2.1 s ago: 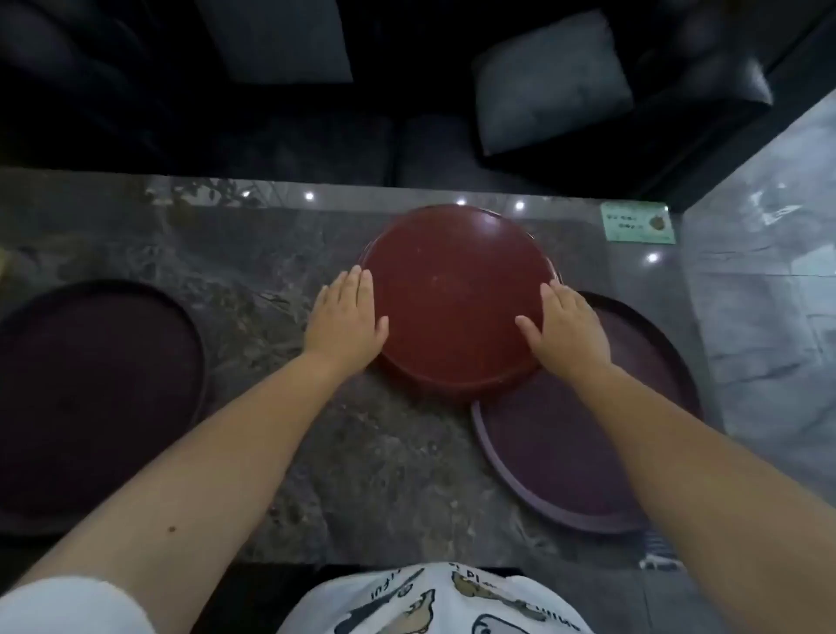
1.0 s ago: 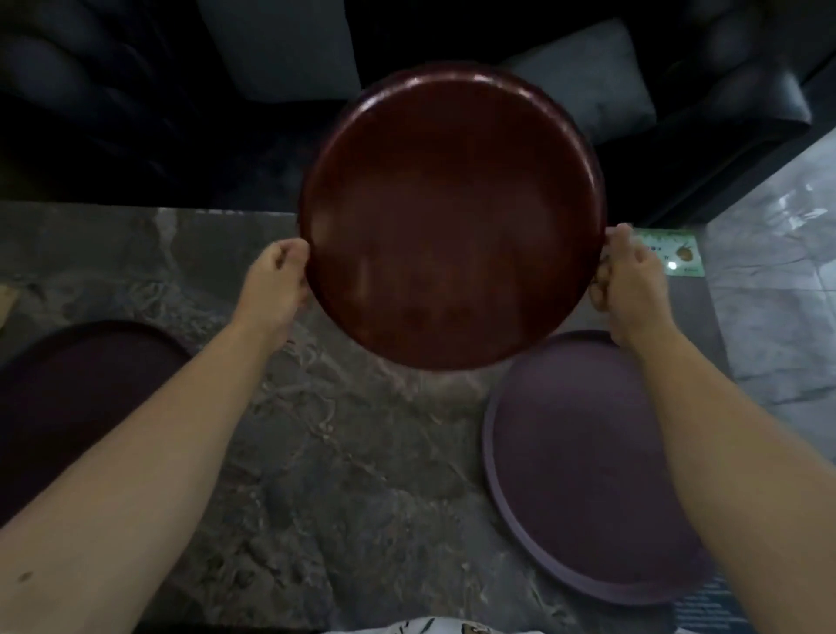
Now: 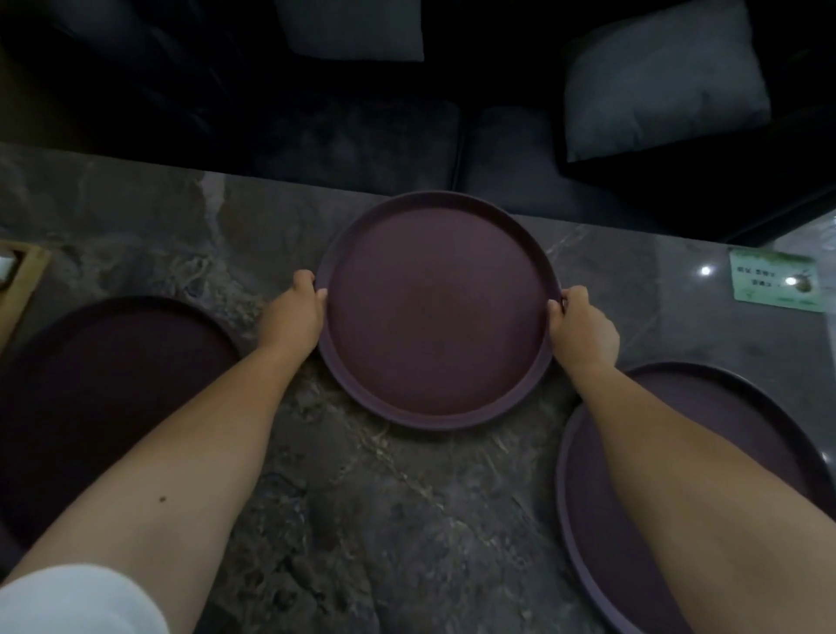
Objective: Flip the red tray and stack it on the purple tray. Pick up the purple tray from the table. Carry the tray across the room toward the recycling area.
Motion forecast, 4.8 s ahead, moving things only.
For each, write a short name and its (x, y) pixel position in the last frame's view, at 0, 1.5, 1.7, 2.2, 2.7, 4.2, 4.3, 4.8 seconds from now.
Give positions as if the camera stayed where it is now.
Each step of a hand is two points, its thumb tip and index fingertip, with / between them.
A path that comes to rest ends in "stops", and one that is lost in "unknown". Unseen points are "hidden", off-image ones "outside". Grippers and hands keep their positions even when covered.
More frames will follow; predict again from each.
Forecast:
round tray with red underside: (438, 310) (392, 273) (392, 273) (392, 273) (392, 273) hidden hidden hidden
round purple tray: (699, 503) (699, 503) (699, 503) (687, 511) (604, 397) (438, 309) (439, 310) (429, 306)
left hand: (319, 287)/(305, 283) (646, 490)/(639, 424) (631, 484)/(609, 421) (588, 439)/(543, 428) (478, 353)/(430, 360) (329, 280)/(307, 289) (332, 282)/(307, 288) (295, 295)/(270, 312)
right hand: (554, 302)/(566, 303) (795, 553)/outside (806, 563)/outside (810, 553)/outside (735, 407)/(768, 395) (554, 302)/(568, 292) (555, 303)/(568, 292) (551, 278)/(565, 278)

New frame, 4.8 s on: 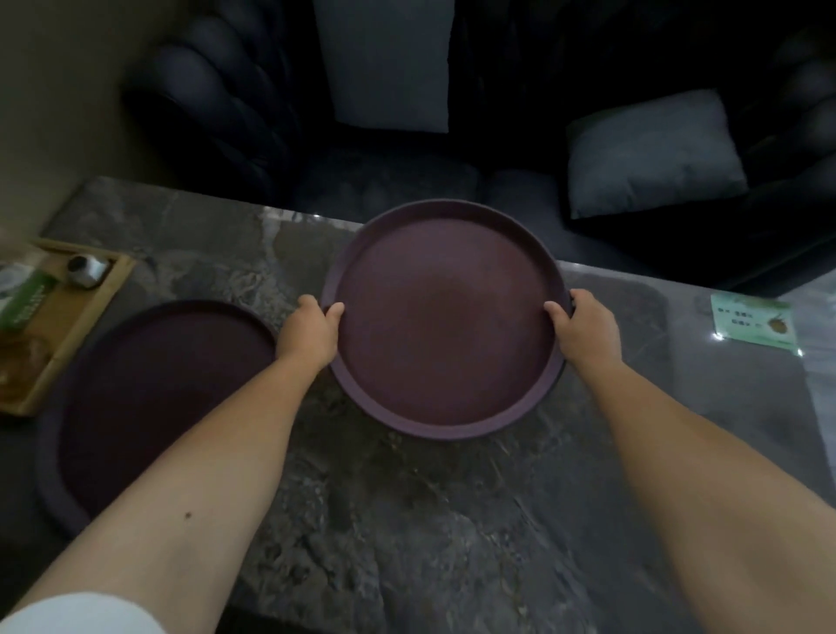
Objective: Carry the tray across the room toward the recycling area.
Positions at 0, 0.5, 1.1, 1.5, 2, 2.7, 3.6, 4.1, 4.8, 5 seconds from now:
round purple tray: (447, 319) (286, 372) (162, 419) (169, 419) (178, 416) (192, 375) (562, 538) outside outside outside
left hand: (336, 303)/(314, 316) (144, 410)/(128, 438) (17, 479)/(5, 504) (40, 468)/(21, 494) (55, 459)/(37, 483) (59, 405)/(56, 425) (464, 413)/(429, 413) outside outside outside
right hand: (550, 301)/(563, 303) (381, 310)/(403, 305) (251, 346)/(281, 329) (255, 348)/(281, 339) (269, 341)/(292, 336) (289, 306)/(318, 314) outside outside outside outside

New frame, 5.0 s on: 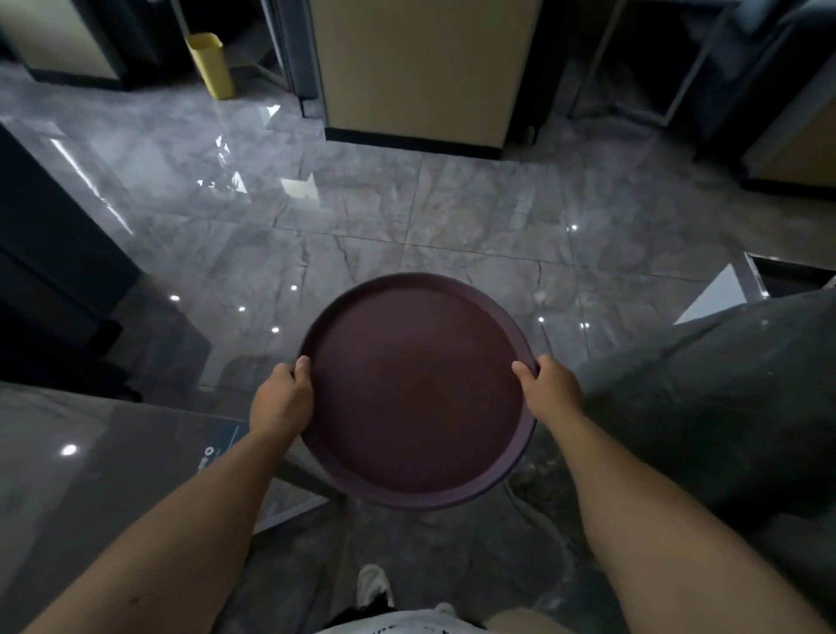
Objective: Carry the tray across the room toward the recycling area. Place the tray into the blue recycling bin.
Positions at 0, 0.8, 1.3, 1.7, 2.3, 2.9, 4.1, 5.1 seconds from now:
round purple tray: (417, 391) (402, 267) (359, 199) (286, 151) (228, 101) (174, 62) (23, 14) outside
left hand: (301, 358)/(296, 383) (320, 258)/(305, 278) (284, 200)/(277, 221) (213, 152)/(205, 175) (163, 103)/(157, 127) (113, 63)/(112, 83) outside outside
right hand: (515, 362)/(530, 379) (476, 236)/(492, 245) (416, 161)/(431, 170) (342, 117)/(356, 127) (272, 67)/(285, 75) (214, 33)/(227, 40) outside outside

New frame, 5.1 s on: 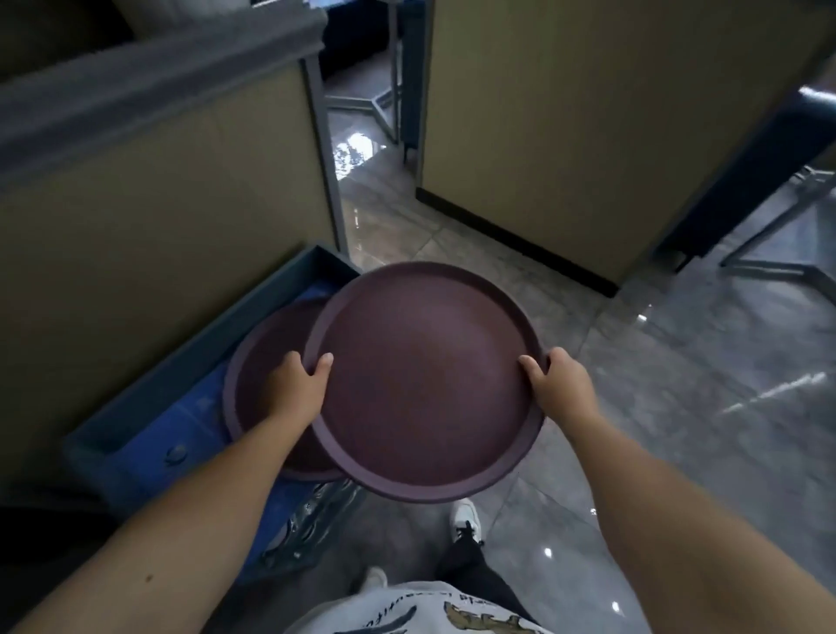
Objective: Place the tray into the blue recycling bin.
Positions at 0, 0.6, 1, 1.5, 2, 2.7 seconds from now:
round purple tray: (425, 380) (341, 383) (325, 384) (325, 387) (330, 384) (326, 381)
left hand: (326, 353)/(303, 364) (240, 419)/(226, 455) (232, 419)/(218, 452) (233, 419)/(218, 449) (233, 414)/(229, 439) (219, 410)/(221, 433)
right hand: (524, 356)/(547, 373) (406, 318)/(427, 321) (390, 324)/(408, 330) (393, 331)/(405, 334) stops

